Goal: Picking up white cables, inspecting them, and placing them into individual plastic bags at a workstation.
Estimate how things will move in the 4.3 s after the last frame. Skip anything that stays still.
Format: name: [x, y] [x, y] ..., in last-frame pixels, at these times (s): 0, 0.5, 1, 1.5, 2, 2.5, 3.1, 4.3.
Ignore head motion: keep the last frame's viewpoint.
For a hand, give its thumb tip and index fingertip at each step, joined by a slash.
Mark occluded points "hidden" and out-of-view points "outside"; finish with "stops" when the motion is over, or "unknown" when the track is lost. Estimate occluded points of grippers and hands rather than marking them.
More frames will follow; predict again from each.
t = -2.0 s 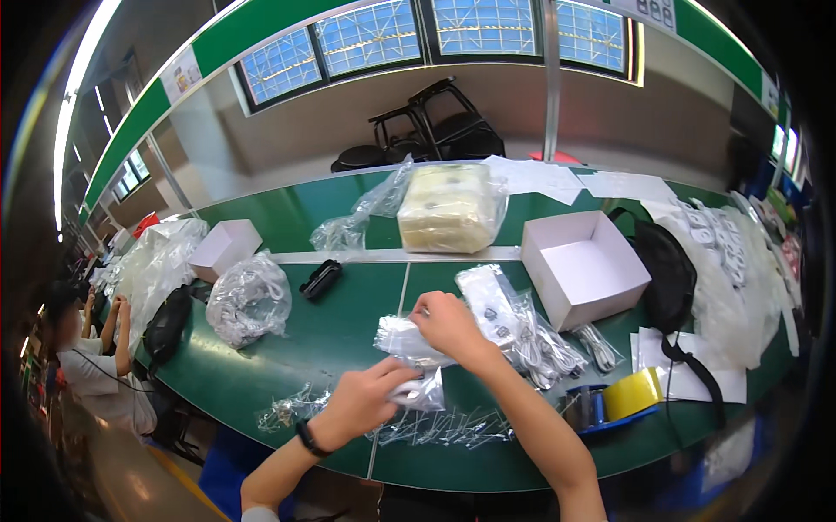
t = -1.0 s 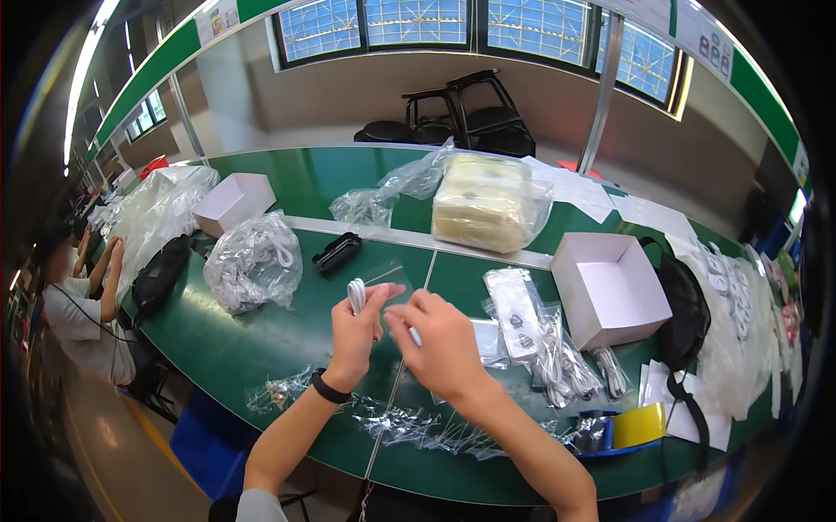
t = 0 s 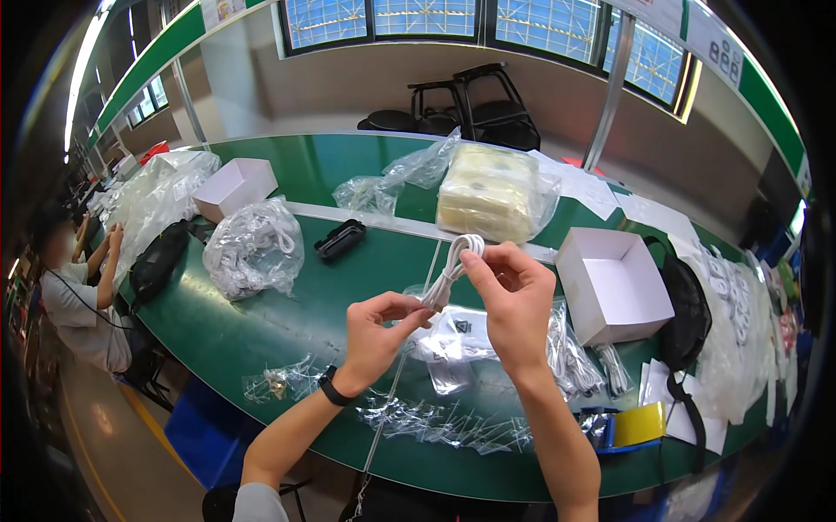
coiled white cable: [452, 271] [458, 291] [476, 286] [483, 277] [483, 273] [457, 287] [454, 289] [447, 317]
small clear plastic bag: [415, 326] [423, 330] [432, 332] [429, 335] [418, 363] [415, 351] [417, 348] [440, 356]
left hand: [426, 313]/[424, 307] [434, 327]/[441, 304] [445, 341]/[455, 305] [444, 334]/[454, 314] [425, 313]/[436, 332] [419, 315]/[429, 336] [419, 311]/[424, 331] [432, 326]/[443, 301]
right hand: [470, 258]/[469, 263] [464, 257]/[472, 278] [480, 252]/[490, 272] [496, 247]/[503, 272] [509, 240]/[512, 267] [461, 264]/[477, 280] [458, 265]/[477, 289] [443, 274]/[458, 293]

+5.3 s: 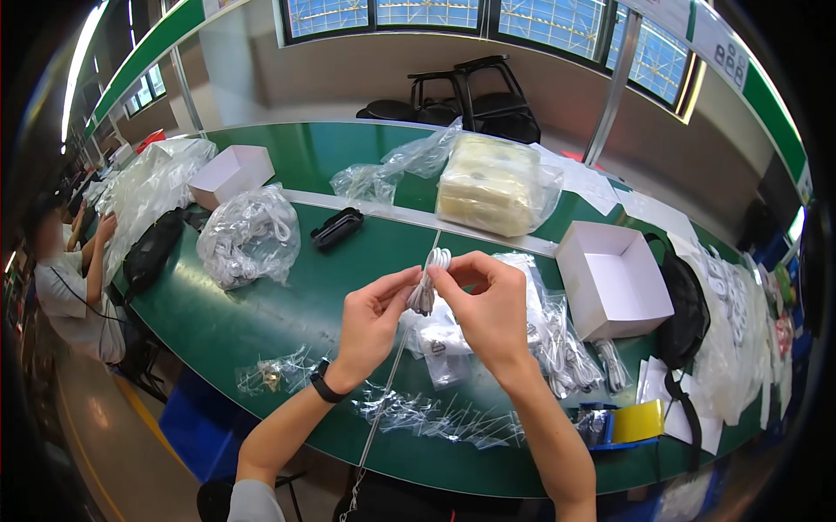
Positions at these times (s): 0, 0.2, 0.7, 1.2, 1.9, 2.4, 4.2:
coiled white cable: [428, 282] [426, 275] [430, 274] [419, 267] [421, 278] [408, 289] [403, 297]
small clear plastic bag: [426, 326] [426, 326] [428, 325] [416, 311] [411, 313] [412, 318] [408, 308]
left hand: [411, 290]/[420, 268] [403, 282]/[410, 262] [402, 282]/[410, 262] [382, 269]/[388, 252] [383, 271]/[390, 254] [390, 279]/[399, 263] [379, 267]/[387, 252]
right hand: [436, 272]/[441, 274] [438, 272]/[442, 274] [441, 267]/[447, 272] [430, 277]/[436, 279] [425, 286]/[440, 296] [406, 296]/[420, 302] [403, 318]/[403, 306]

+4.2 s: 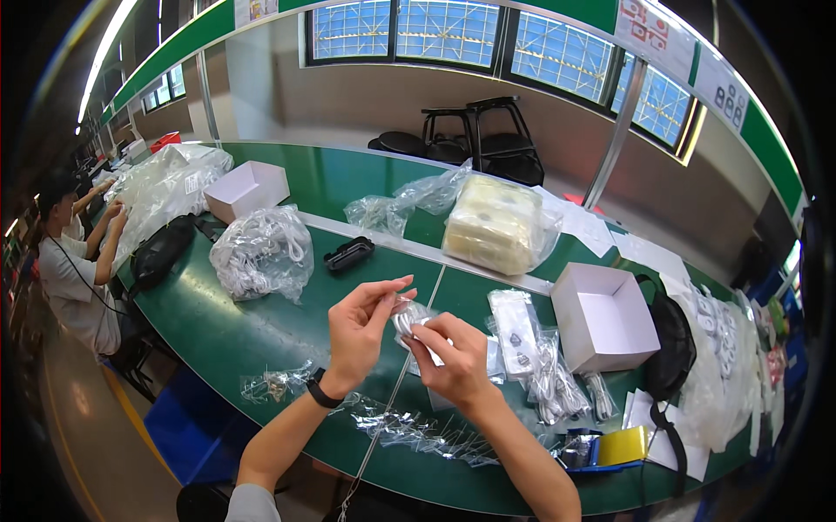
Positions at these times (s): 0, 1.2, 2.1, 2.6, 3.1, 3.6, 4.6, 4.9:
coiled white cable: [411, 322] [415, 336] [462, 345] [516, 401] hidden hidden [511, 402] [511, 402]
small clear plastic bag: [415, 333] [431, 316] [464, 339] [515, 392] hidden hidden [511, 396] [511, 396]
small clear plastic bag: [445, 385] [445, 385] [445, 385] [445, 385] [445, 385] [445, 383] [458, 348] [475, 329]
left hand: [391, 294]/[400, 281] [394, 292]/[403, 277] [438, 345]/[446, 330] [364, 283]/[363, 268] [263, 269]/[258, 260] [296, 242]/[285, 244] [426, 332]/[421, 342] [424, 323]/[423, 333]
right hand: [410, 342]/[412, 330] [418, 318]/[412, 307] [455, 312]/[452, 312] [490, 342]/[496, 320] [433, 380]/[431, 339] [431, 361]/[433, 344] [440, 318]/[440, 328] [455, 307]/[455, 314]

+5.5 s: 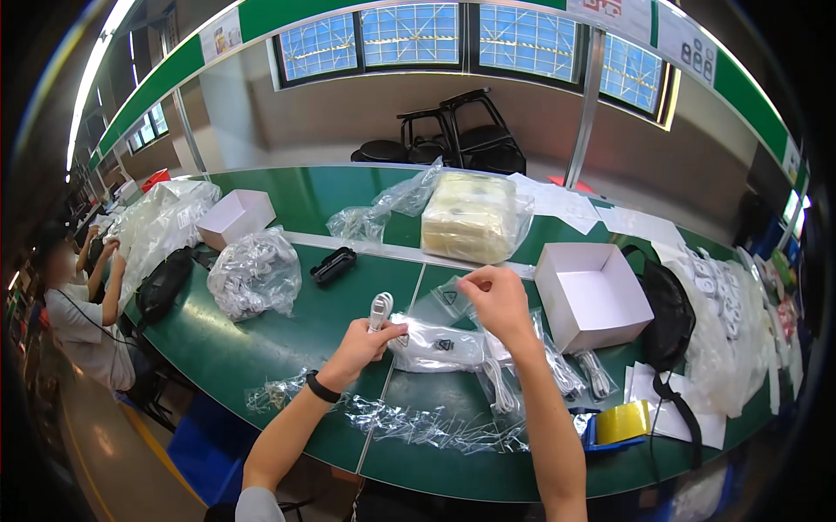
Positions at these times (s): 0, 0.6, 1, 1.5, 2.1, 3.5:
coiled white cable: [379, 315] [383, 317] [332, 294] [354, 283] [397, 299] [445, 272]
small clear plastic bag: [445, 300] [487, 270] [428, 281] [389, 286] [398, 333] [415, 305]
left hand: [402, 325]/[399, 336] [403, 330]/[395, 337] [369, 292]/[366, 279] [387, 290]/[394, 294] [401, 312]/[400, 303] [403, 309]/[410, 286]
right hand: [462, 284]/[465, 284] [511, 259]/[511, 260] [460, 274]/[463, 267] [398, 324]/[400, 307] [402, 306]/[412, 288] [466, 252]/[467, 260]

